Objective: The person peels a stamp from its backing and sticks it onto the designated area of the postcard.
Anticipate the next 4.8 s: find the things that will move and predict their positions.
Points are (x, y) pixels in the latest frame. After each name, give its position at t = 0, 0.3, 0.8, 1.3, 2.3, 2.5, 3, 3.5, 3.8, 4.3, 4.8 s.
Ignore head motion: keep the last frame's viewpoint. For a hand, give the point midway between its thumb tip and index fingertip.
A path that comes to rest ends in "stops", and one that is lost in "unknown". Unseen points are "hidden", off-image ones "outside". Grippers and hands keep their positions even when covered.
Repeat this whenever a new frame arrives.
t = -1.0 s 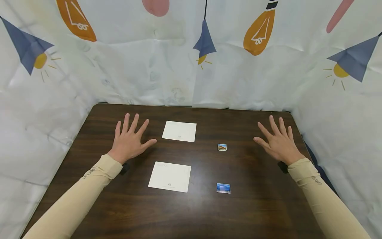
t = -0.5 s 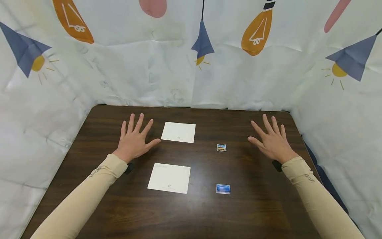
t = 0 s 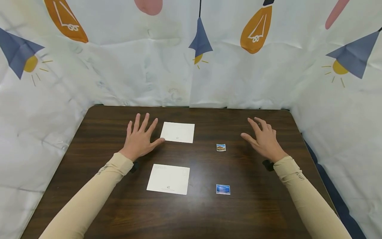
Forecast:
left hand: (152, 130) (155, 131) (159, 133) stops
right hand: (241, 127) (239, 128) (228, 136) (221, 141) (218, 147) (217, 148) (220, 147) (219, 146) (219, 144) (219, 141) (217, 140)

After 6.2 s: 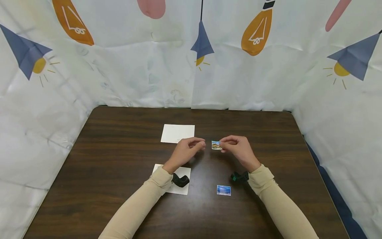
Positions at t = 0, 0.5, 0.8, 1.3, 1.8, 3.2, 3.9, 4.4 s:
left hand: (199, 143) (203, 146) (205, 148) (205, 149) (203, 149) (204, 148) (203, 145) (204, 142)
right hand: (214, 144) (212, 147) (212, 147) (211, 148) (210, 148) (212, 152) stops

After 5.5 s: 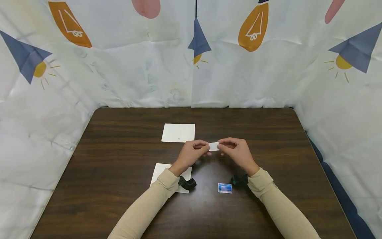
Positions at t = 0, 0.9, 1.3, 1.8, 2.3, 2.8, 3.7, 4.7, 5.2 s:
right hand: (212, 146) (210, 146) (208, 149) (206, 151) (207, 151) (207, 150) (210, 148) (215, 145) (216, 144)

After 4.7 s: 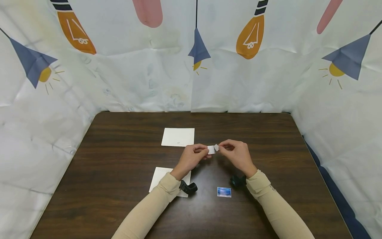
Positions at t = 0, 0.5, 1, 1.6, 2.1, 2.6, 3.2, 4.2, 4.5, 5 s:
left hand: (204, 151) (203, 151) (203, 151) (202, 151) (201, 151) (202, 151) (201, 151) (200, 151) (199, 152) (196, 152)
right hand: (214, 148) (215, 148) (218, 147) (219, 150) (219, 152) (220, 151) (217, 149) (209, 154) (208, 155) (204, 155)

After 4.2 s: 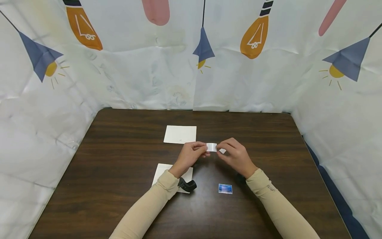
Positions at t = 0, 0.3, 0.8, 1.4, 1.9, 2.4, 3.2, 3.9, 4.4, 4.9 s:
small stamp with orange and blue landscape: (211, 147) (211, 148) (207, 148) (202, 145) (194, 141) (190, 138) (186, 126) (188, 127) stops
left hand: (203, 149) (202, 149) (199, 149) (189, 146) (170, 138) (164, 138) stops
right hand: (212, 151) (211, 152) (207, 152) (199, 149) (193, 143) (189, 139) (183, 125) (186, 126) stops

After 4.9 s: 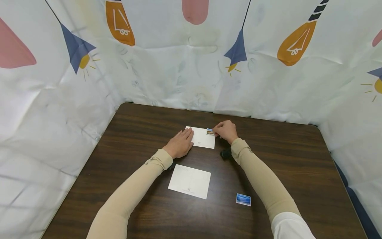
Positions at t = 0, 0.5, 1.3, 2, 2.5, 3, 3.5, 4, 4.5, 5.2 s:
right hand: (208, 131) (208, 131) (208, 131) (209, 132) (209, 130) (206, 128) (202, 134) (198, 139) (197, 142) unknown

